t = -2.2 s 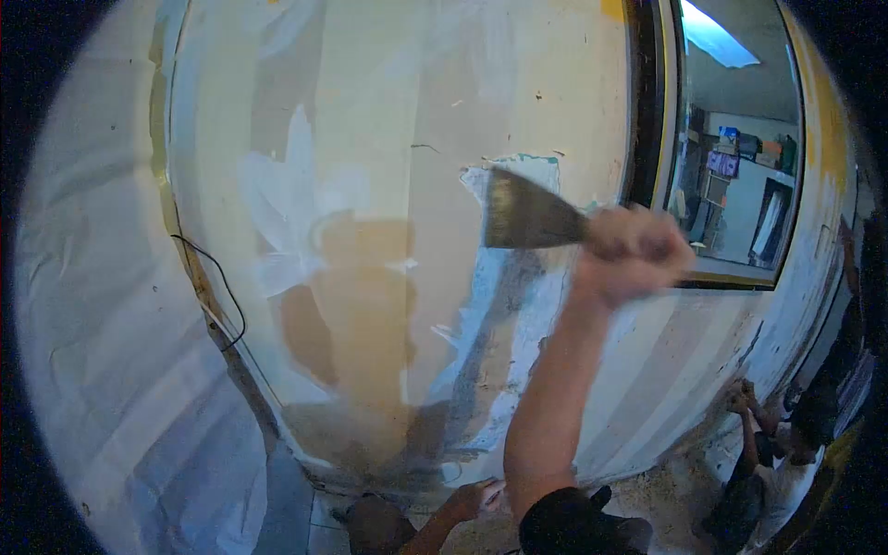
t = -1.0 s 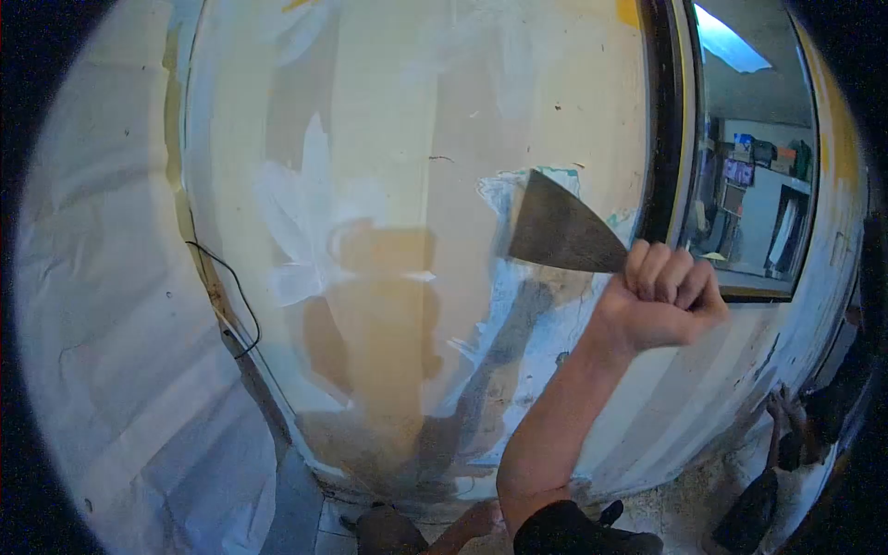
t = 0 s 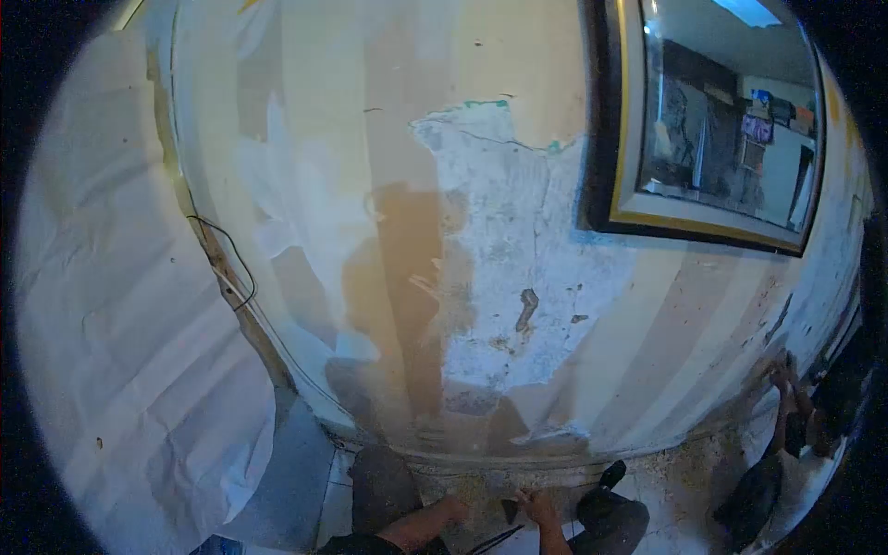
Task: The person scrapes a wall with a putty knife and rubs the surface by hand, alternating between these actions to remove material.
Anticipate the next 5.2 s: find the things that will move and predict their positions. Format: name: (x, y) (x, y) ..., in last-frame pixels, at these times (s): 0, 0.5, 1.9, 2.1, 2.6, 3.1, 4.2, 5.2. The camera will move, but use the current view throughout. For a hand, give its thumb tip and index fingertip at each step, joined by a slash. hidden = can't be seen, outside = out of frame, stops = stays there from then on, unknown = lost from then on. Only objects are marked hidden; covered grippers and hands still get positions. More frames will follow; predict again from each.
wide metal putty knife with wooden handle: (515, 508) (492, 509) (466, 174) (460, 160) (461, 141) (466, 162) (464, 165) (460, 150)
left hand: (476, 515)/(484, 492) (474, 517)/(482, 492) (497, 191)/(495, 178) (500, 181)/(496, 167) (499, 160)/(499, 147) (500, 177)/(495, 164) (492, 183)/(490, 166) (493, 186)/(485, 163)
right hand: (518, 491)/(519, 494) (499, 508)/(500, 503) (463, 222)/(480, 212) (460, 215)/(477, 206) (466, 188)/(481, 185) (464, 205)/(477, 201) (464, 213)/(474, 206) (465, 204)/(478, 197)

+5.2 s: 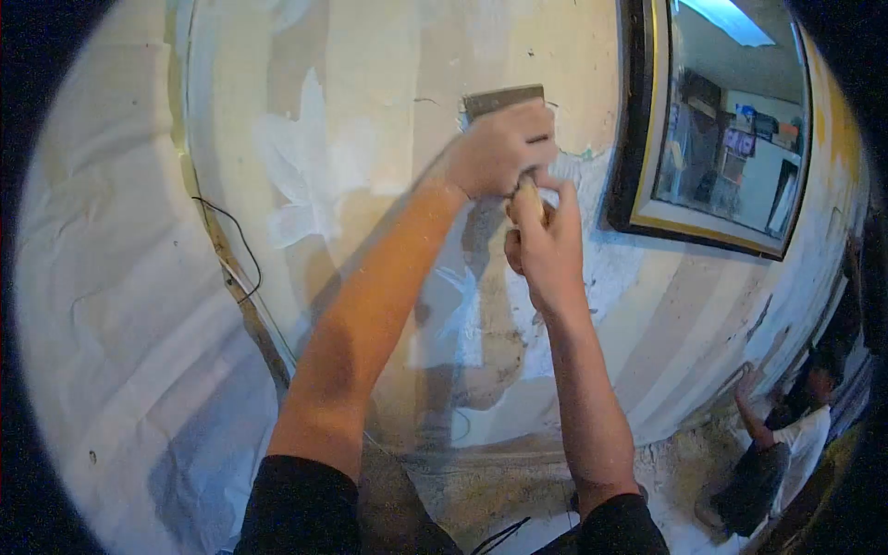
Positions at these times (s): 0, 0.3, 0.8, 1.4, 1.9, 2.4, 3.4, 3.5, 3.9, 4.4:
wide metal putty knife with wooden handle: (516, 148) (516, 144) (528, 148) (560, 225) (547, 468) (531, 504) (530, 494) (550, 495) (532, 482) (529, 475)
left hand: (540, 185)/(535, 164) (545, 171)/(539, 151) (551, 174)/(549, 156) (538, 239)/(571, 176) (487, 232)/(500, 183) (464, 529)/(465, 520) (473, 512)/(471, 507) (477, 517)/(474, 513) (498, 537)/(504, 526) (368, 476)/(367, 453)
right hand: (524, 199)/(531, 194) (524, 187)/(533, 184) (534, 196)/(545, 189) (577, 276)/(579, 259) (552, 483)/(560, 473) (537, 509)/(543, 504) (548, 489)/(549, 492) (564, 486)/(570, 489) (557, 475)/(560, 479) (557, 471)/(558, 475)

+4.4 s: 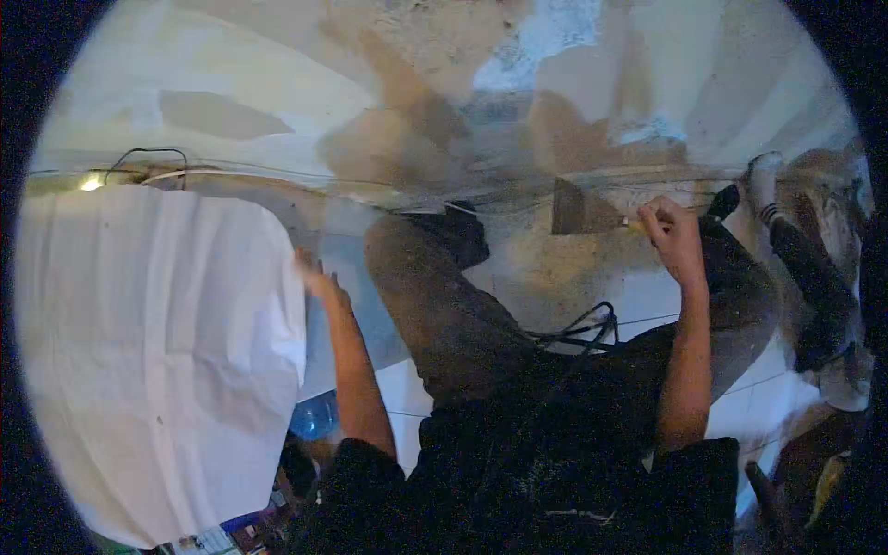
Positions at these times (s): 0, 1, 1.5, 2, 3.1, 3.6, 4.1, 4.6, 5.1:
wide metal putty knife with wooden handle: (601, 215) (671, 281) (620, 182) hidden hidden hidden hidden hidden hidden
left hand: (388, 260)/(381, 231) (582, 176)/(590, 150) (582, 191)/(587, 192) (549, 156)/(560, 156) (564, 159)/(573, 167) (558, 160)/(569, 164) (570, 164)/(579, 168) stops
right hand: (642, 210)/(647, 215) (711, 288)/(698, 286) (733, 193)/(712, 187) unknown

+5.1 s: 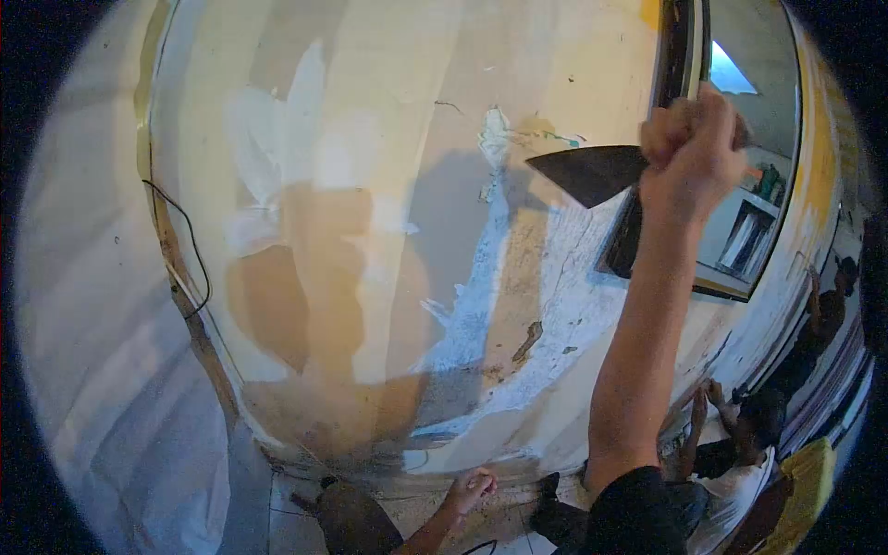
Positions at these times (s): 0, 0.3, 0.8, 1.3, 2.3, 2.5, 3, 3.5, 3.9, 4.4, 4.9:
wide metal putty knife with wooden handle: (619, 166) (594, 172) (600, 176) (482, 479) (522, 416) (521, 317) (315, 447) (441, 431) (598, 435) (641, 473) (626, 486)
left hand: (489, 476)/(494, 479) (490, 475)/(494, 477) (489, 476)/(493, 479) (463, 517)/(460, 511) outside outside outside outside outside (382, 543)/(385, 536) outside/(377, 553)
right hand: (696, 87)/(699, 121) (650, 79)/(651, 117) (669, 77)/(670, 118) (464, 481)/(476, 488) (551, 464)/(540, 443) (542, 386)/(534, 357) (380, 467)/(371, 447) (528, 454)/(512, 438) (633, 471)/(623, 454) (637, 498)/(630, 483) (636, 491)/(629, 473)

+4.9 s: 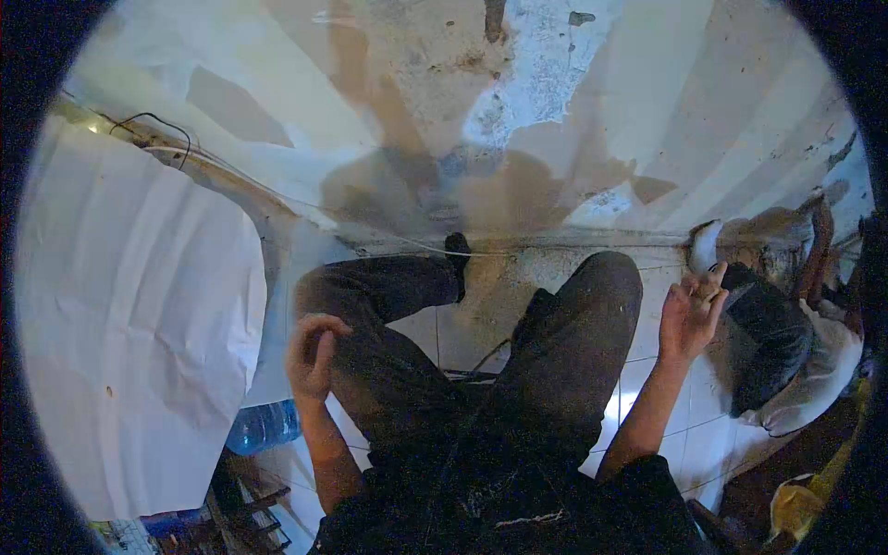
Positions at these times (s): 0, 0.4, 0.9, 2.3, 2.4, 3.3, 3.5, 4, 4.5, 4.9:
wide metal putty knife with wooden handle: (715, 283) (707, 327) (730, 321) (506, 227) (505, 228) (500, 228) (502, 231) (504, 230) (478, 232) (436, 222)
left hand: (331, 331)/(335, 321) (329, 331)/(335, 323) (361, 284)/(367, 281) (456, 205)/(474, 200) (455, 203)/(475, 198) (448, 200)/(471, 197) (445, 200)/(468, 197) (446, 201)/(467, 198) (433, 193)/(460, 189) (399, 185)/(429, 179)
right hand: (726, 298)/(722, 262) (720, 317)/(718, 292) (676, 293)/(672, 288) (526, 262)/(536, 232) (525, 263)/(536, 235) (523, 262)/(529, 241) (521, 262)/(529, 243) (518, 256)/(525, 237) (496, 261)/(482, 265) (446, 251)/(433, 270)

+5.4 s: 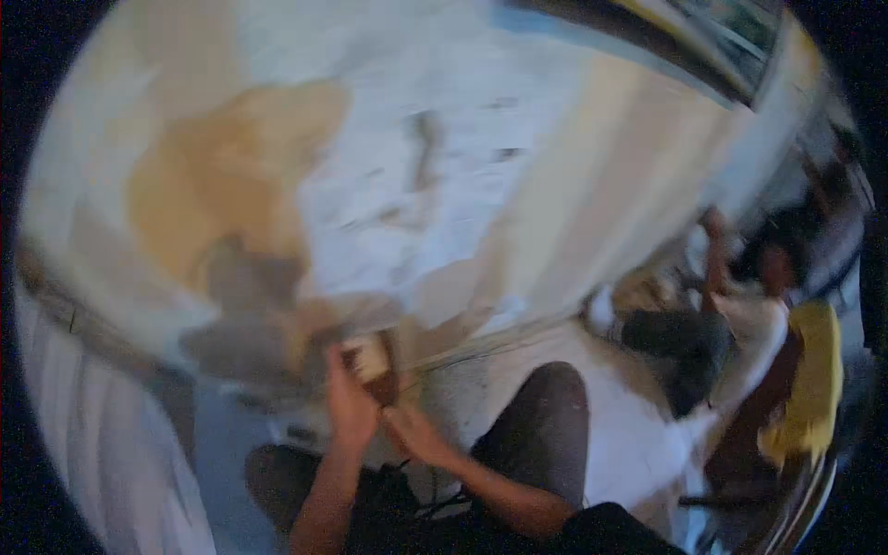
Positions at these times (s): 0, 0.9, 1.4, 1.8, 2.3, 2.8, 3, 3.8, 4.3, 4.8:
wide metal putty knife with wooden handle: (380, 380) (379, 308) (381, 319) (378, 311) (380, 311) (373, 312) (372, 311) (370, 311) (369, 314) (358, 302)
left hand: (331, 354)/(358, 339) (325, 295)/(363, 285) (339, 299)/(370, 303) (334, 295)/(365, 301) (336, 294)/(364, 297) (331, 294)/(364, 301) (331, 292)/(362, 298) (330, 291)/(359, 298) (326, 293)/(354, 295) (315, 281)/(344, 289)
right hand: (383, 413)/(385, 426) (379, 328)/(378, 324) (381, 337)/(378, 328) (376, 331)/(374, 320) (378, 330)/(376, 321) (373, 330)/(368, 322) (371, 327)/(367, 317) (370, 327)/(366, 318) (369, 329)/(367, 317) (352, 326)/(350, 316)

